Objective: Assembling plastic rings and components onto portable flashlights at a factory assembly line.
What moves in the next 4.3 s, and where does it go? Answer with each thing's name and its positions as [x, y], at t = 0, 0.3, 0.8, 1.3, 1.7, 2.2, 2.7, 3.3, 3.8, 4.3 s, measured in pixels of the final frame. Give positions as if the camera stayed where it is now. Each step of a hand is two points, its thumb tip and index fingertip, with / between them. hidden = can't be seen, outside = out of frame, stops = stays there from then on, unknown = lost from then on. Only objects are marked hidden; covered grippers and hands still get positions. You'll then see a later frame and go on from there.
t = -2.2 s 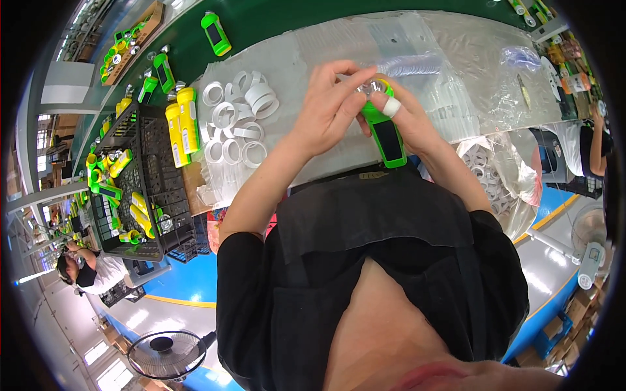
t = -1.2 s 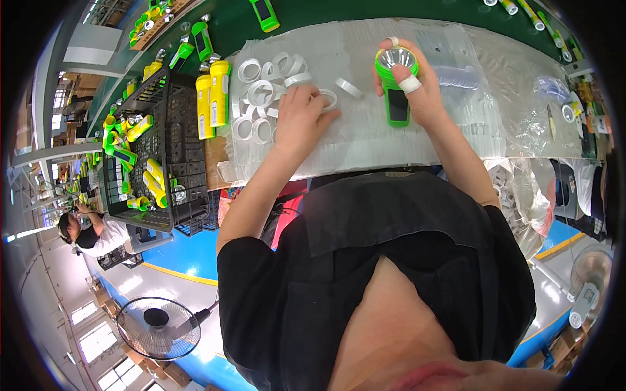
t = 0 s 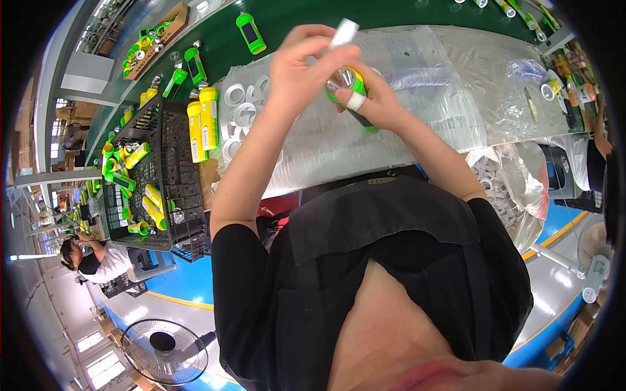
green and yellow flashlight: [354, 96] [363, 101] [372, 103] [376, 107] [377, 109] [382, 104] [361, 37] [348, 57] [406, 114] [480, 172]
white plastic ring: [343, 35] [340, 73] [372, 68] [383, 74] [382, 74] [392, 65] [375, 12] [353, 28] [399, 81] [489, 139]
left hand: [353, 61]/[347, 48] [350, 100]/[345, 75] [377, 105]/[371, 74] [393, 101]/[383, 77] [397, 96]/[384, 72] [397, 93]/[389, 65] [370, 76]/[364, 53] [369, 86]/[369, 61] [420, 139]/[419, 102] [393, 146]/[398, 127]
right hand: [335, 94]/[330, 74] [343, 88]/[336, 62] [376, 83]/[369, 56] [392, 94]/[395, 68] [380, 88]/[394, 65] [385, 74]/[398, 55] [365, 17]/[363, 12] [342, 53]/[350, 15] [392, 154]/[405, 129] [451, 190]/[461, 185]

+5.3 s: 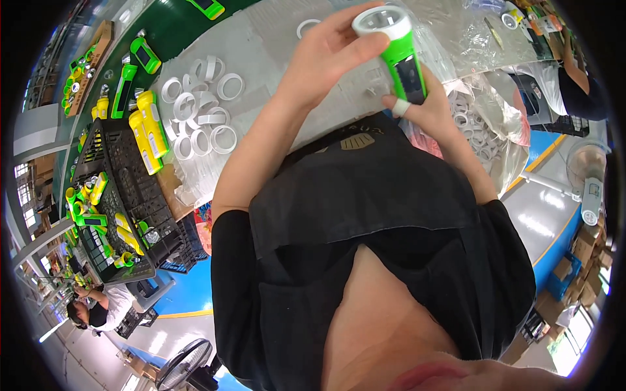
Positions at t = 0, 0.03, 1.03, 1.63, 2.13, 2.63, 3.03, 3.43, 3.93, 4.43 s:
green and yellow flashlight: [400, 59] [407, 57] [361, 60] [338, 61] [335, 61] [334, 45] outside outside outside hidden
green and yellow flashlight: [206, 7] [206, 7] [206, 7] [206, 7] [206, 7] [206, 7] [206, 7] outside [321, 16] [328, 102]
white plastic ring: [381, 22] [392, 20] [344, 14] [316, 26] [313, 31] [317, 19] outside outside outside hidden
left hand: [379, 39]/[380, 7] [388, 37]/[388, 1] [342, 58]/[345, 48] [329, 64]/[326, 53] [332, 69]/[290, 35] [340, 57]/[292, 17] outside outside [311, 39]/[301, 16] [292, 56]/[302, 39]
right hand: [382, 98]/[393, 77] [387, 95]/[397, 75] [358, 64]/[345, 52] [337, 63]/[329, 52] [339, 68]/[330, 55] [338, 54]/[327, 46] outside outside outside [308, 94]/[294, 83]

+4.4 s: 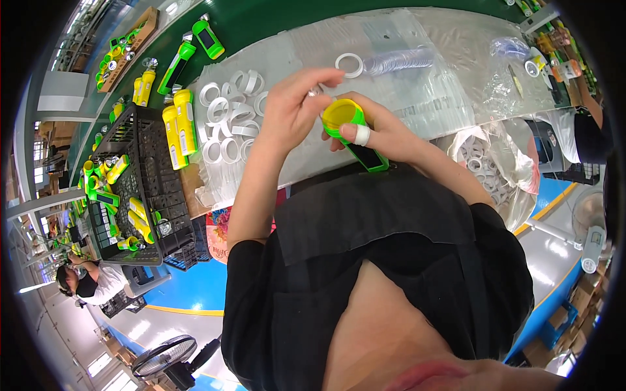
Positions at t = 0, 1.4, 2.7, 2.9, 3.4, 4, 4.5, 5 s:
green and yellow flashlight: [356, 135] [405, 118] [369, 133] [370, 133] [362, 139] [350, 117] [355, 112] [344, 82]
white plastic ring: [348, 65] [348, 65] [348, 65] [348, 65] [348, 65] [348, 65] [348, 65] [291, 42]
clear plastic lens: hidden [358, 65] [354, 108] [355, 106] [346, 110] [342, 101] [349, 98] [340, 67]
left hand: [331, 88]/[341, 71] [364, 77]/[360, 54] [338, 113]/[353, 88] [338, 113]/[353, 87] [335, 118]/[348, 88] [314, 90]/[316, 57] [316, 72]/[309, 52] [302, 61]/[295, 58]
right hand: [340, 125]/[327, 111] [407, 78]/[384, 75] [362, 115]/[341, 107] [360, 112]/[340, 107] [339, 116]/[327, 106] [347, 110]/[323, 89] [352, 103]/[335, 87] [335, 74]/[328, 55]

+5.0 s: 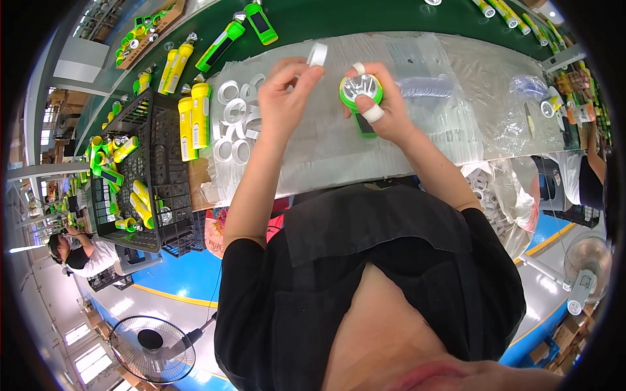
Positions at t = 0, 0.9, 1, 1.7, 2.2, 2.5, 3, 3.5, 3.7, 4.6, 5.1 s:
green and yellow flashlight: [363, 104] [374, 112] [374, 113] [375, 113] [377, 113] [376, 112] [380, 116] [396, 101] [370, 26] outside hidden
green and yellow flashlight: [260, 22] [260, 22] [260, 22] [260, 22] [260, 22] [260, 22] [260, 22] [260, 22] [260, 22] [387, 87] [379, 161]
white plastic ring: [317, 56] [377, 79] [383, 82] [386, 76] [391, 73] [389, 71] [398, 85] [420, 74] [387, 18] outside hidden
clear plastic lens: [361, 89] [377, 79] [383, 81] [387, 73] [392, 70] [390, 69] [399, 83] hidden hidden outside hidden
left hand: [325, 76]/[319, 72] [373, 107]/[372, 74] [383, 108]/[379, 77] [394, 98]/[387, 70] [398, 96]/[389, 71] [395, 92]/[390, 67] [397, 106]/[394, 77] [392, 130]/[394, 94] [363, 45]/[356, 22] [365, 91]/[362, 71] [353, 108]/[370, 107]
right hand: [356, 96]/[352, 74] [388, 92]/[383, 63] [398, 97]/[384, 71] [374, 89]/[385, 50] [380, 77]/[388, 44] [380, 78]/[395, 52] [389, 93]/[402, 68] [408, 66]/[400, 42] [384, 9]/[381, 4] [390, 56]/[369, 63] [361, 130]/[346, 117]

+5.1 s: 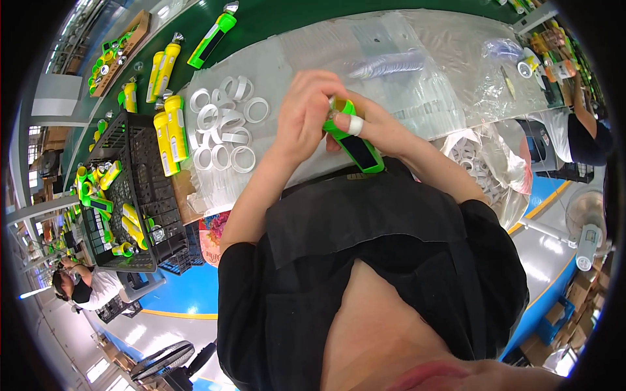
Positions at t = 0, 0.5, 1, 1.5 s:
green and yellow flashlight: [354, 139] [408, 127] [409, 126] [377, 128]
clear plastic lens: hidden hidden [318, 81] [339, 89]
left hand: [322, 92]/[341, 89] [397, 71]/[404, 49] [334, 95]/[326, 57] [343, 100]/[342, 67]
right hand: [334, 113]/[318, 104] [415, 90]/[396, 80] [421, 88]/[390, 82] [374, 96]/[351, 88]

